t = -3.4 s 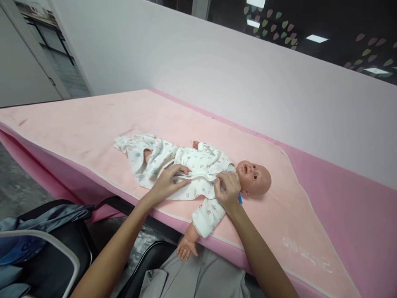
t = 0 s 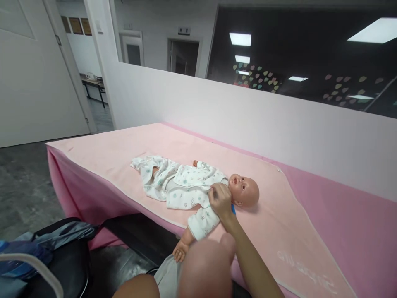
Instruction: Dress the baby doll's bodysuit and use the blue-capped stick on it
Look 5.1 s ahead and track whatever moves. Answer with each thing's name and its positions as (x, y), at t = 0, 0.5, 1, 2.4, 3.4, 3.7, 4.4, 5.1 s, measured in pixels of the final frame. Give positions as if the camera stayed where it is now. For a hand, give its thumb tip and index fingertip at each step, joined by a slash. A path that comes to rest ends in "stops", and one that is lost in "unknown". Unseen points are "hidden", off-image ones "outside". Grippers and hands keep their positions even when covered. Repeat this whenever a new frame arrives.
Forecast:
blue-capped stick: (234, 211) (235, 216) (235, 221) hidden hidden hidden hidden hidden
white patterned baby bodysuit: (184, 185) (180, 177) (180, 177) (182, 183) stops
right hand: (215, 188)/(211, 190) (220, 185)/(216, 185) (241, 236)/(244, 237) (221, 172)/(219, 173) (237, 174)/(242, 178) (235, 173)/(236, 177) (235, 173)/(234, 177) (236, 173)/(243, 178)

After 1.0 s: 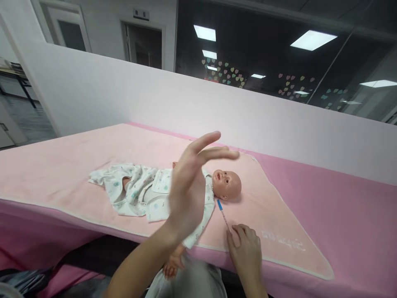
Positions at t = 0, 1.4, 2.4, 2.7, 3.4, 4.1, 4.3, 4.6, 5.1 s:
left hand: (194, 169)/(213, 155) (191, 162)/(192, 162) (195, 166)/(187, 170) stops
right hand: (231, 231)/(234, 230) (204, 171)/(202, 172) (220, 170)/(225, 174) (218, 170)/(219, 174) (218, 170)/(217, 173) (219, 170)/(225, 174) stops

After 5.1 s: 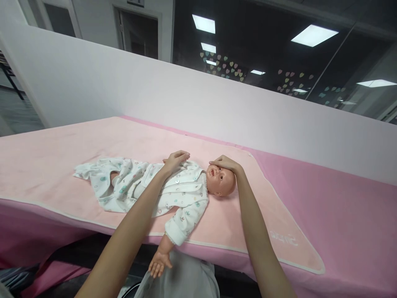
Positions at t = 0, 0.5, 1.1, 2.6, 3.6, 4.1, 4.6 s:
blue-capped stick: hidden hidden hidden (193, 158) (209, 152) (209, 150) (213, 154)
right hand: (210, 164)/(221, 167) (210, 165)/(213, 169) (198, 166)/(197, 168) (196, 151)/(193, 156) (214, 138)/(209, 150) (216, 140)/(214, 147) (218, 143)/(219, 144)

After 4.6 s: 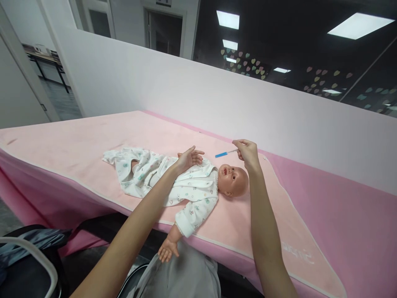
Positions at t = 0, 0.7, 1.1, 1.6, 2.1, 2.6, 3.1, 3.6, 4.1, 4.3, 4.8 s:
blue-capped stick: (228, 152) (230, 151) (229, 152) (230, 153) (231, 154) (235, 152) (236, 156) stops
right hand: (234, 142)/(234, 143) (240, 140)/(238, 143) (239, 142)/(237, 145) (241, 142)/(239, 145) (241, 142)/(239, 145) (245, 141)/(243, 143) stops

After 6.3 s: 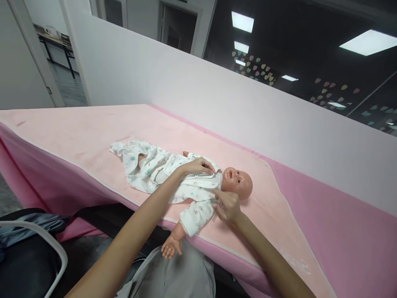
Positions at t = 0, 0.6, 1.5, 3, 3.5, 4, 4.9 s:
right hand: (212, 202)/(210, 191) (214, 184)/(211, 175) (216, 181)/(215, 181) (214, 184)/(213, 175) (214, 186)/(209, 178) (214, 187)/(208, 180) (215, 184)/(214, 178)

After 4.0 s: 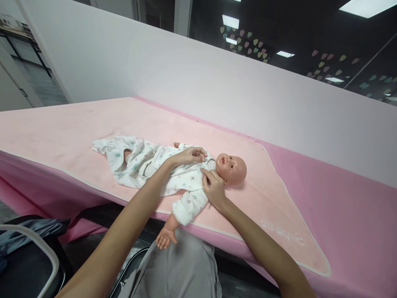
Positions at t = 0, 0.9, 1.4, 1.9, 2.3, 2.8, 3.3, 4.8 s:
left hand: (205, 163)/(208, 159) (204, 165)/(207, 162) (205, 163)/(206, 161) (187, 167)/(190, 165) (186, 171)/(189, 167) (185, 169)/(188, 168) (187, 165)/(188, 163) (168, 174)/(172, 170)
right hand: (206, 176)/(200, 169) (207, 173)/(206, 167) (207, 175)/(203, 166) (187, 168)/(187, 164) (192, 169)/(190, 167) (192, 167)/(190, 167) (189, 169)/(189, 163) (178, 178)/(175, 174)

